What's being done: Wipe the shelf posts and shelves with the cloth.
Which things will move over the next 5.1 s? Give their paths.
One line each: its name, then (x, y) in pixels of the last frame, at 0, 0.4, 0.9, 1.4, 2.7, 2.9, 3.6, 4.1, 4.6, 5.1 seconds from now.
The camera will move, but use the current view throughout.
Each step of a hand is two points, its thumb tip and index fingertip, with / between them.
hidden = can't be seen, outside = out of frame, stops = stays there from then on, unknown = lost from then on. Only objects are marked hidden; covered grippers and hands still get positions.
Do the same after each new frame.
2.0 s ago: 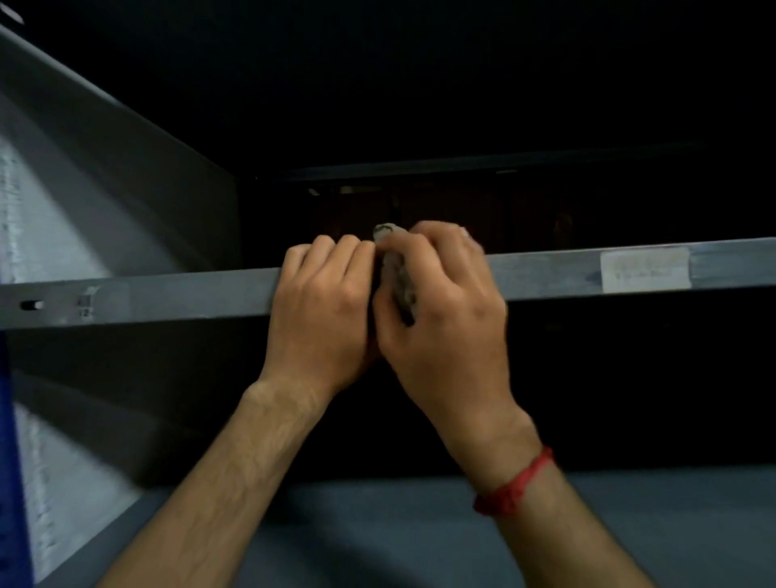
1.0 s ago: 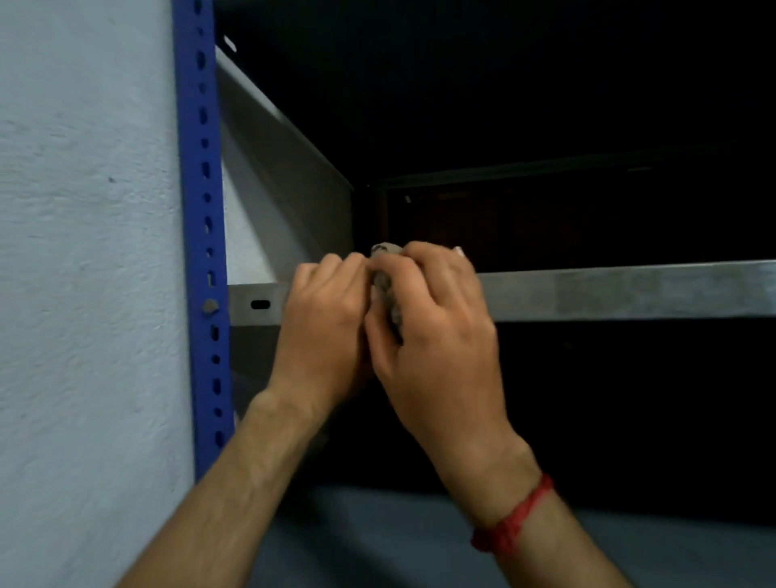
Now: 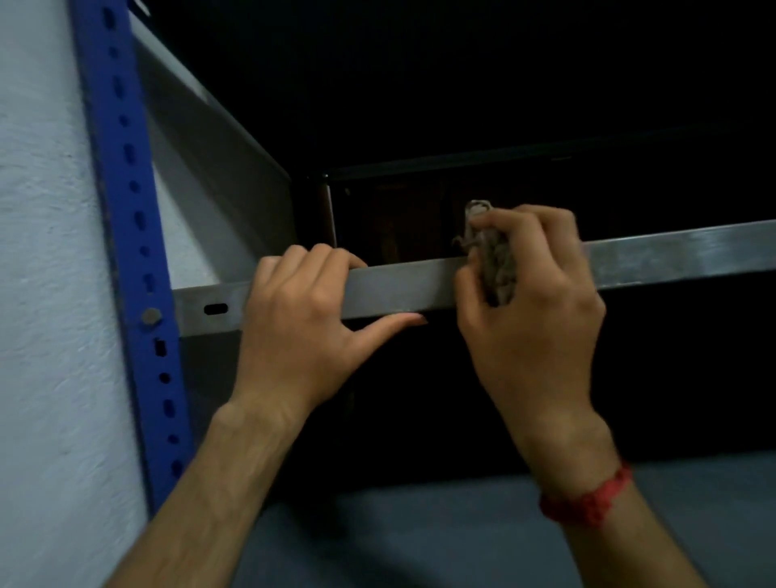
grey wadded cleaning cloth: (491, 251) (339, 276) (137, 317) (92, 295) outside outside outside outside outside outside
left hand: (416, 304)/(351, 276) (265, 320)/(209, 277) (128, 359)/(74, 305) outside/(189, 562) outside outside outside outside outside outside
right hand: (477, 264)/(490, 224) (340, 286)/(335, 249) (152, 317)/(143, 284) (119, 287)/(112, 278) outside outside outside outside outside outside

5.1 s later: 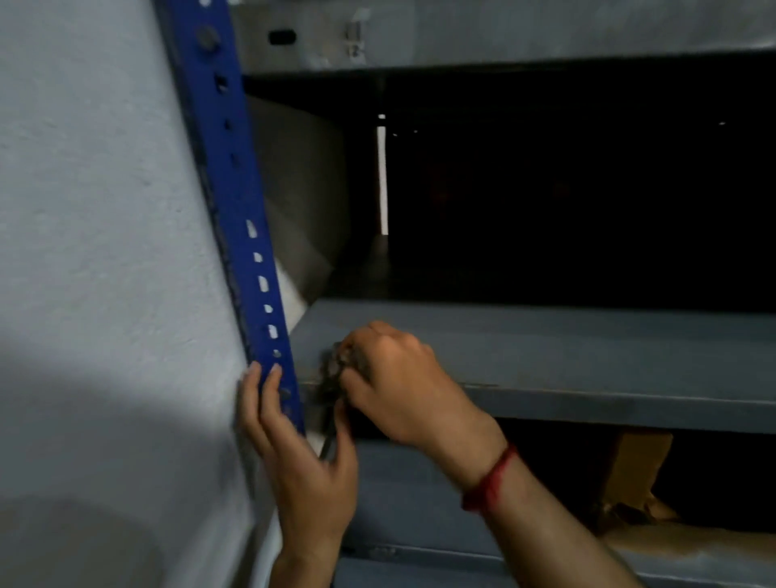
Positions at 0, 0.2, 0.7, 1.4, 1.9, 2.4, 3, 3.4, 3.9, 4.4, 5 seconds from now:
grey wadded cleaning cloth: (342, 367) (298, 330) (307, 333) (370, 338) (449, 295) (375, 326) (485, 344) (570, 315) (537, 310) (527, 347) (639, 353)
left hand: (331, 407)/(276, 372) (308, 394)/(249, 360) (291, 386)/(246, 355) (305, 374)/(259, 359) (368, 370)/(367, 344) (383, 337)/(363, 315) (468, 327)/(461, 305) (465, 329)/(461, 314) (506, 337)/(484, 338) (569, 394)/(510, 347) (631, 323)/(609, 319)
right hand: (344, 365)/(348, 356) (297, 329)/(294, 320) (315, 339)/(301, 326) (382, 334)/(382, 331) (455, 297)/(453, 295) (389, 324)/(382, 314) (487, 342)/(467, 329) (585, 313)/(566, 304) (544, 310)/(526, 300) (544, 341)/(519, 327) (651, 361)/(623, 337)

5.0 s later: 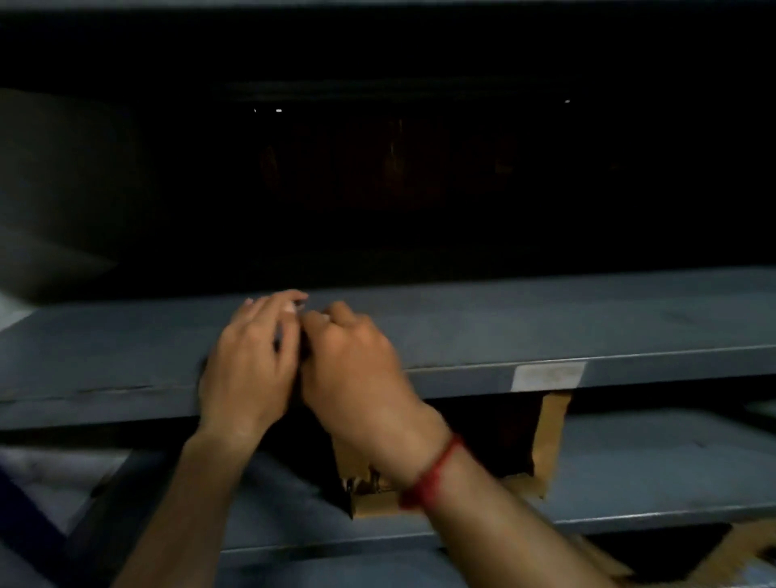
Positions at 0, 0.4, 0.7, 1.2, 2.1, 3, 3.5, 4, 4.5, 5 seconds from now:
grey wadded cleaning cloth: (307, 336) (453, 295) (393, 321) (510, 313) (502, 309) (566, 274) (584, 292) (698, 316) (717, 262) (686, 302)
left hand: (290, 306)/(306, 301) (335, 321)/(330, 322) (386, 290)/(387, 286) (404, 302)/(402, 291) (507, 262)/(507, 254) (519, 297)/(523, 292) (609, 274)/(611, 262) (619, 286)/(612, 280) (767, 280)/(728, 275) (759, 241)/(756, 237)
right hand: (307, 343)/(301, 320) (461, 291)/(460, 282) (392, 314)/(377, 287) (516, 310)/(507, 300) (496, 312)/(478, 291) (570, 276)/(560, 274) (588, 288)/(566, 271) (723, 311)/(695, 302) (726, 259)/(716, 257) (706, 303)/(675, 290)

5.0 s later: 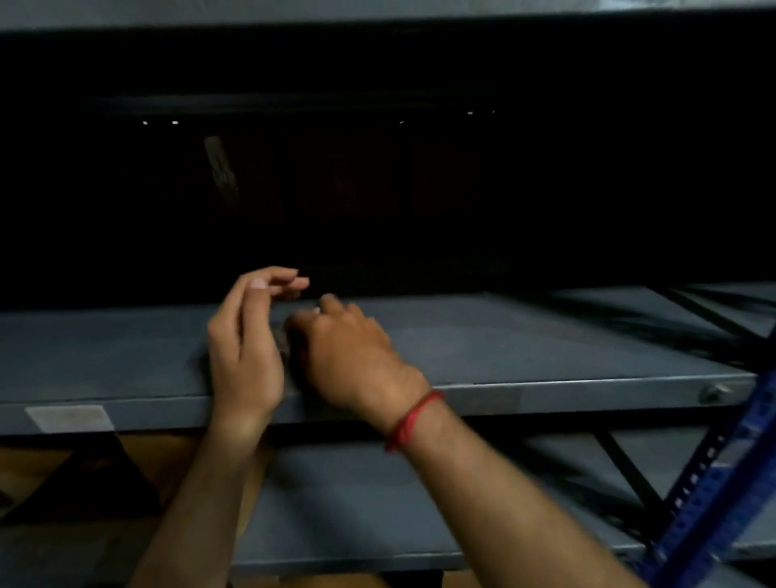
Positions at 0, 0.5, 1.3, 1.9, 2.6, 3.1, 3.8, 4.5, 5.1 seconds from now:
grey wadded cleaning cloth: (290, 338) (451, 333) (593, 325) (646, 312) (652, 400) (721, 373) (648, 382) (552, 384) (469, 388)
left hand: (260, 280)/(293, 274) (402, 307)/(407, 293) (479, 316)/(479, 310) (528, 304)/(514, 274) (525, 309)/(525, 290) (532, 306)/(528, 294) (439, 379)/(426, 379) (241, 405)/(236, 376) (210, 400)/(231, 375)
right hand: (298, 340)/(295, 324) (454, 329)/(461, 317) (601, 326)/(597, 311) (661, 307)/(661, 299) (663, 411)/(681, 384) (734, 384)/(738, 358) (648, 400)/(658, 362) (542, 408)/(556, 362) (468, 414)/(489, 373)

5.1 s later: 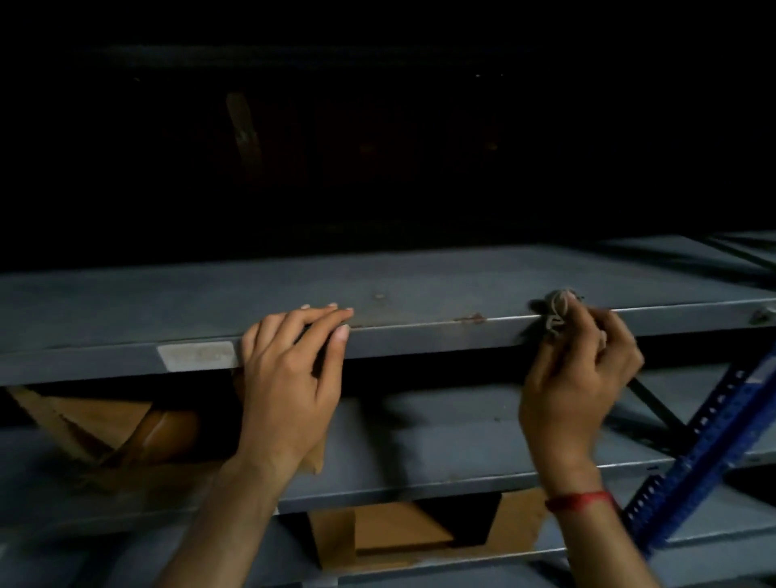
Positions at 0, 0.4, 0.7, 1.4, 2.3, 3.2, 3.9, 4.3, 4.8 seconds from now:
grey wadded cleaning cloth: (561, 315) (341, 334) (380, 330) (173, 348) outside (323, 325) (542, 309) (670, 298) (715, 294)
left hand: (337, 331)/(344, 312) (264, 333)/(266, 313) (121, 356)/(113, 332) outside outside (61, 339)/(69, 338) (350, 308)/(328, 328) (517, 306)/(504, 298) (573, 303)/(533, 311)
right hand: (562, 336)/(579, 301) (370, 362)/(367, 317) (379, 356)/(389, 310) (169, 370)/(187, 327) outside (341, 346)/(329, 310) (541, 328)/(547, 295) (673, 321)/(680, 289) (713, 323)/(726, 287)

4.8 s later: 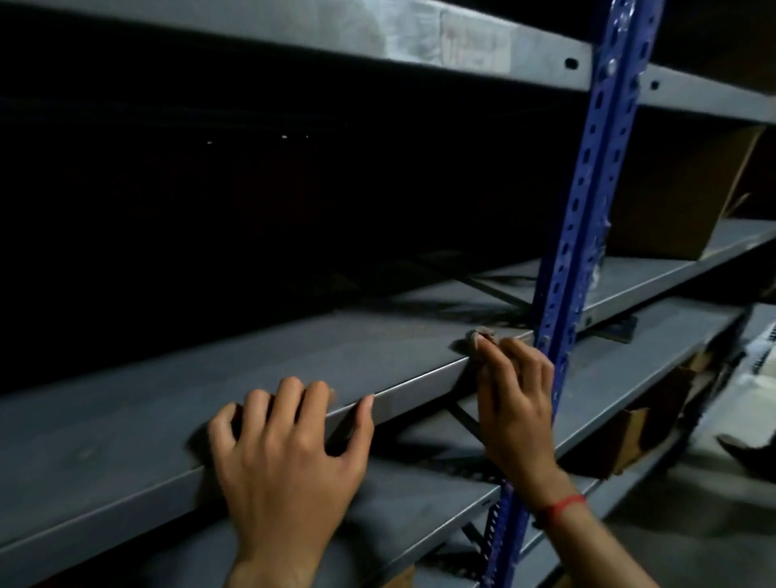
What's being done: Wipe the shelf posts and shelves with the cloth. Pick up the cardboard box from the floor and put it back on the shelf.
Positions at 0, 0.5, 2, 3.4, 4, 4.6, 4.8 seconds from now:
grey wadded cleaning cloth: (480, 343) (519, 331) hidden hidden hidden hidden hidden
left hand: (350, 395)/(313, 411) (498, 357)/(478, 341) (519, 342)/(500, 318) outside outside outside outside
right hand: (486, 370)/(486, 336) (529, 344)/(524, 318) (651, 267)/(639, 260) outside outside outside outside

